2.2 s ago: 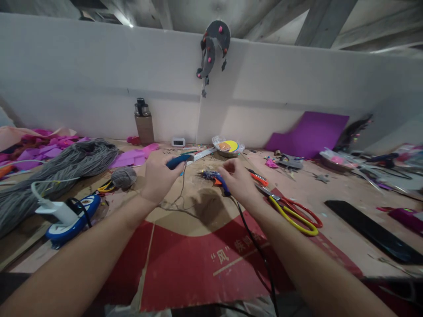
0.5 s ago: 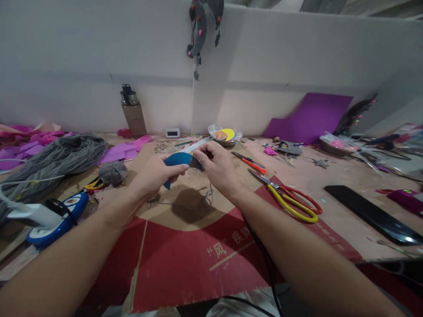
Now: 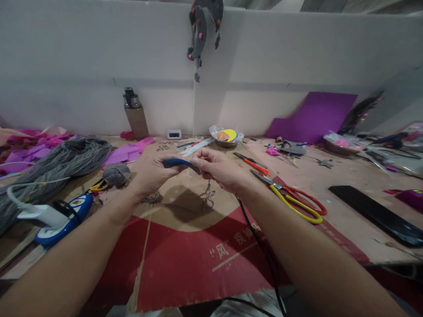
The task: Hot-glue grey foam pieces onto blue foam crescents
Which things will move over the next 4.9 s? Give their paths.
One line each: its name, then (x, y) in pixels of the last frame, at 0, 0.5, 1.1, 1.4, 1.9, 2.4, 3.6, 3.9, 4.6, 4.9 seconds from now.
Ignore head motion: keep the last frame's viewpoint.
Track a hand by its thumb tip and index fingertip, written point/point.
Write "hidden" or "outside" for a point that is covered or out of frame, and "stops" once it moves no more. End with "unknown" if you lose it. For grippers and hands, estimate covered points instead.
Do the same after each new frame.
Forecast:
blue foam crescent partly wrapped in grey yarn: (174, 162) (188, 149) (182, 154) (183, 151) (178, 151) (141, 137) (168, 143) (170, 145) (176, 148) (175, 148)
loose strand of grey yarn: (207, 193) (208, 194) (207, 196) (208, 195) (209, 197) (203, 189) (198, 206) (197, 206) (196, 201) (197, 201)
left hand: (186, 167)/(188, 165) (176, 155)/(168, 141) (187, 160)/(185, 167) (188, 161)/(187, 165) (184, 172)/(183, 165) (155, 154)/(148, 152) (185, 162)/(180, 160) (186, 163)/(181, 162) (189, 169)/(187, 163) (186, 158)/(186, 160)
right hand: (190, 159)/(198, 165) (192, 160)/(199, 165) (187, 166)/(196, 168) (188, 164)/(199, 164) (191, 174)/(192, 169) (219, 151)/(214, 162) (198, 145)/(195, 161) (192, 157)/(193, 167) (192, 158)/(195, 164) (193, 153)/(195, 158)

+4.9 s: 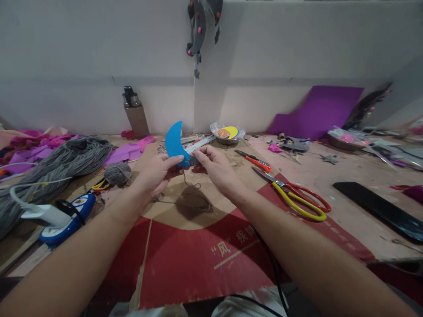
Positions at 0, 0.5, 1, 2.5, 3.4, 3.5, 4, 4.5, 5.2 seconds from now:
blue foam crescent partly wrapped in grey yarn: (174, 146) (170, 143) (184, 151) (160, 144) (154, 150) (154, 150) (154, 150) (153, 149) (159, 150)
blue hot glue gun: (217, 170) (217, 170) hidden hidden (208, 144) (206, 144) (196, 153) stops
loose strand of grey yarn: (198, 199) (195, 201) (207, 194) (192, 200) (193, 202) stops
left hand: (186, 156)/(186, 158) (180, 155)/(177, 166) (194, 163)/(192, 169) (174, 151)/(172, 154) (170, 154)/(164, 154) (169, 154)/(164, 154) (169, 154)/(165, 155) (167, 155)/(162, 154) (173, 155)/(170, 157)
right hand: (193, 151)/(195, 156) (188, 170)/(191, 178) (196, 158)/(196, 162) unknown

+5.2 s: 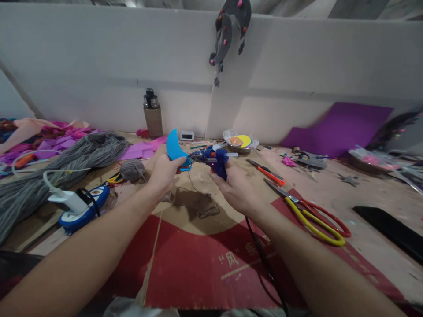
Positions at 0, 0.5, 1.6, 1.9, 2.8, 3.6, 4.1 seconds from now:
blue foam crescent partly wrapped in grey yarn: (174, 151) (172, 148) (176, 150) (175, 148) (176, 148) (178, 148) (193, 157)
blue hot glue gun: (214, 158) (213, 160) (216, 157) (216, 157) hidden (240, 174) (240, 174)
loose strand of grey yarn: (205, 206) (206, 207) (205, 206) (205, 207) (203, 204) (209, 203) (218, 197)
left hand: (188, 157)/(184, 158) (185, 156)/(180, 157) (188, 158)/(184, 158) (188, 157)/(184, 159) (191, 155)/(187, 158) (192, 157)/(187, 160) (202, 169)/(197, 172)

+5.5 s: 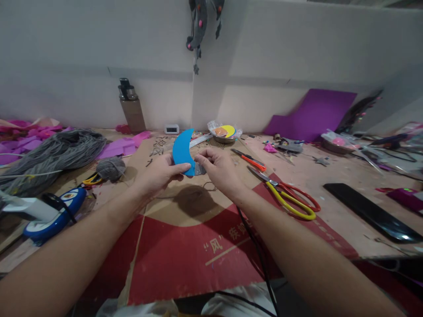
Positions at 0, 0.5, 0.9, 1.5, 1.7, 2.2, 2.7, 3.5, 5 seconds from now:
blue foam crescent partly wrapped in grey yarn: (182, 152) (183, 152) (183, 151) (176, 148) (179, 147) (189, 154) (188, 166) (184, 170) (127, 146)
loose strand of grey yarn: (208, 187) (207, 188) (209, 188) (205, 187) (207, 186) (207, 185) (206, 188) (138, 188) (164, 197)
left hand: (193, 164)/(190, 163) (198, 172)/(192, 162) (196, 172)/(192, 157) (191, 165)/(185, 158) (190, 164)/(185, 159) (187, 154)/(191, 161) (192, 161)/(193, 156) (190, 160)/(189, 158) (130, 132)/(128, 131)
right hand: (196, 155)/(197, 163) (195, 156)/(197, 163) (194, 158)/(202, 165) (195, 162)/(188, 149) (196, 161)/(188, 155) (198, 156)/(196, 156) (194, 154)/(202, 163) (191, 158)/(197, 164) (213, 185)/(205, 195)

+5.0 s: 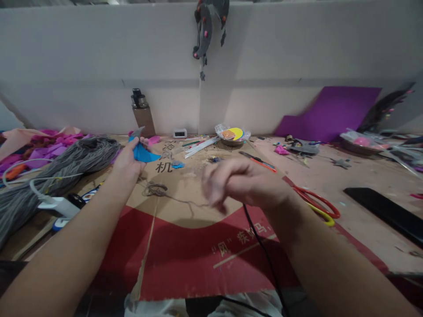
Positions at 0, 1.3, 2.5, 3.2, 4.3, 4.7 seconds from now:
blue foam crescent partly wrapped in grey yarn: (139, 151) (186, 174) (166, 158) (172, 163) stops
blue hot glue gun: (215, 161) hidden (231, 143) (214, 157) (208, 166) (209, 164)
loose strand of grey yarn: (173, 198) (179, 212) (186, 199) (199, 203) stops
left hand: (142, 137)/(140, 137) (202, 169)/(202, 169) (176, 154)/(174, 156) (183, 162)/(179, 163) (184, 163)/(181, 163) (184, 165)/(183, 164)
right hand: (219, 187)/(212, 196) (202, 161)/(204, 166) (225, 158)/(225, 151) (212, 172)/(210, 162) (208, 178)/(204, 167) (208, 177)/(204, 164)

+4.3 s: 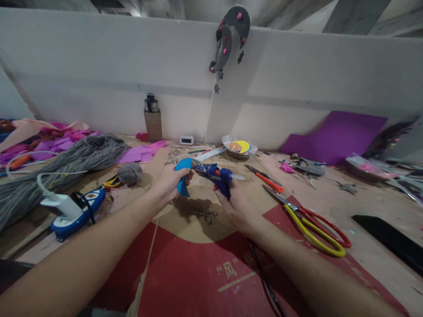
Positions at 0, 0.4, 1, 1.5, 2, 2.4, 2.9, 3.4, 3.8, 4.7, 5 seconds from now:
blue hot glue gun: (218, 176) (221, 175) (222, 174) (224, 173) (226, 172) (227, 171) (224, 174) (235, 184) (241, 189) (241, 189) hidden
loose strand of grey yarn: (205, 216) (206, 215) (206, 216) (206, 216) (206, 216) (206, 215) (206, 216) (198, 211) (196, 210) (206, 210) (210, 204)

